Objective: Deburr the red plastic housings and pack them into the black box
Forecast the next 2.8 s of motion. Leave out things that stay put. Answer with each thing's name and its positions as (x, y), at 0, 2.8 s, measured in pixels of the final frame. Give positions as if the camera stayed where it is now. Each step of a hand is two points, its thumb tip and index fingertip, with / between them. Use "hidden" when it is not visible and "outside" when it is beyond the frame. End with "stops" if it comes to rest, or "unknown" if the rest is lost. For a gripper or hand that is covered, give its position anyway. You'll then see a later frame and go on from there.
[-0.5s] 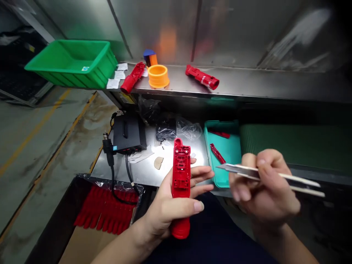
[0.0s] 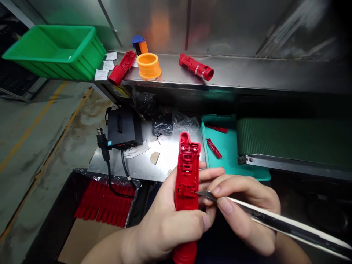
red plastic housing: (187, 194) (139, 207)
deburring knife: (269, 219) (247, 230)
left hand: (215, 223)/(212, 170) (195, 192)/(159, 179)
right hand: (216, 202)/(215, 201) (200, 219)/(192, 212)

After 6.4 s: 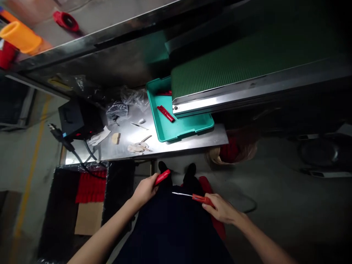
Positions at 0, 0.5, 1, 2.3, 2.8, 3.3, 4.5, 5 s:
red plastic housing: (162, 177) (165, 190) (143, 179) (125, 163) (138, 182) (109, 182) (53, 143) (47, 136)
deburring knife: (139, 125) (139, 125) (139, 125) (139, 125) (139, 125) (139, 125) (133, 130) (132, 128)
orange-handled screwdriver: (198, 198) (208, 188) (217, 179) (161, 182) (218, 167) hidden hidden hidden
left hand: (156, 187)/(160, 179) (160, 193)/(161, 187) (152, 175)/(149, 172) (116, 165)/(126, 157) (140, 187)/(141, 175) (110, 173)/(118, 168) (49, 129)/(71, 130) (43, 127)/(65, 125)

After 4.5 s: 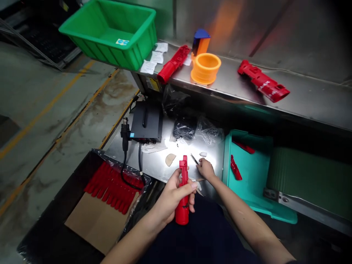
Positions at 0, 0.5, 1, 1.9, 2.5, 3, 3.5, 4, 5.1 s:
red plastic housing: (183, 191) (191, 188) (177, 187) (219, 212) (226, 201) (227, 192) (224, 227) (177, 197) (137, 166)
left hand: (199, 183)/(192, 172) (195, 178)/(203, 175) (184, 178)/(196, 172) (202, 228)/(196, 201) (225, 224)/(220, 211) (220, 208)/(217, 197) (211, 201)/(211, 195) (168, 172)/(184, 173) (141, 175)/(135, 158)
right hand: (196, 164)/(198, 161) (199, 167)/(201, 164) (190, 183)/(192, 178) (229, 227)/(231, 208) (239, 207)/(238, 193) (246, 212)/(234, 181) (237, 263)/(242, 214) (191, 232)/(181, 228) (188, 157)/(191, 155)

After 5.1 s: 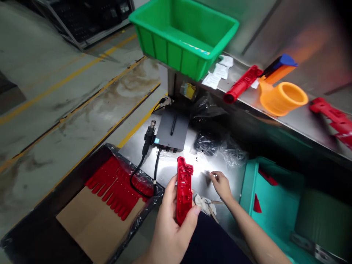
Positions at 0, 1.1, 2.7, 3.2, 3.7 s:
red plastic housing: (184, 191) (293, 263) (259, 228) (247, 240) (135, 216)
left hand: (194, 206)/(178, 177) outside/(258, 219) outside/(262, 227) outside/(252, 223) (142, 210)/(143, 198)
right hand: (209, 174)/(211, 173) outside/(339, 247) unknown

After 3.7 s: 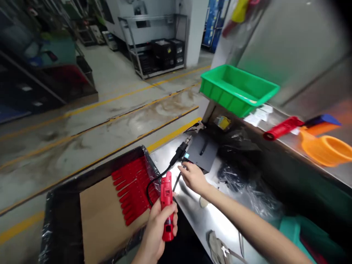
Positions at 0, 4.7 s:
red plastic housing: (167, 206) (157, 168)
black hot air gun: (180, 151) (183, 207)
left hand: (177, 201)/(173, 195) (158, 180)/(160, 183)
right hand: (181, 173)/(180, 167) (190, 253)/(169, 260)

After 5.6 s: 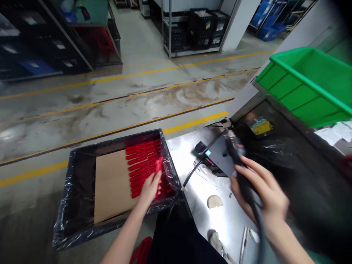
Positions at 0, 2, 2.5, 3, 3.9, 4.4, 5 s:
red plastic housing: hidden outside outside outside (216, 232) outside outside
white cloth: (216, 241) (216, 241) (216, 241) (216, 241) (232, 249) outside outside

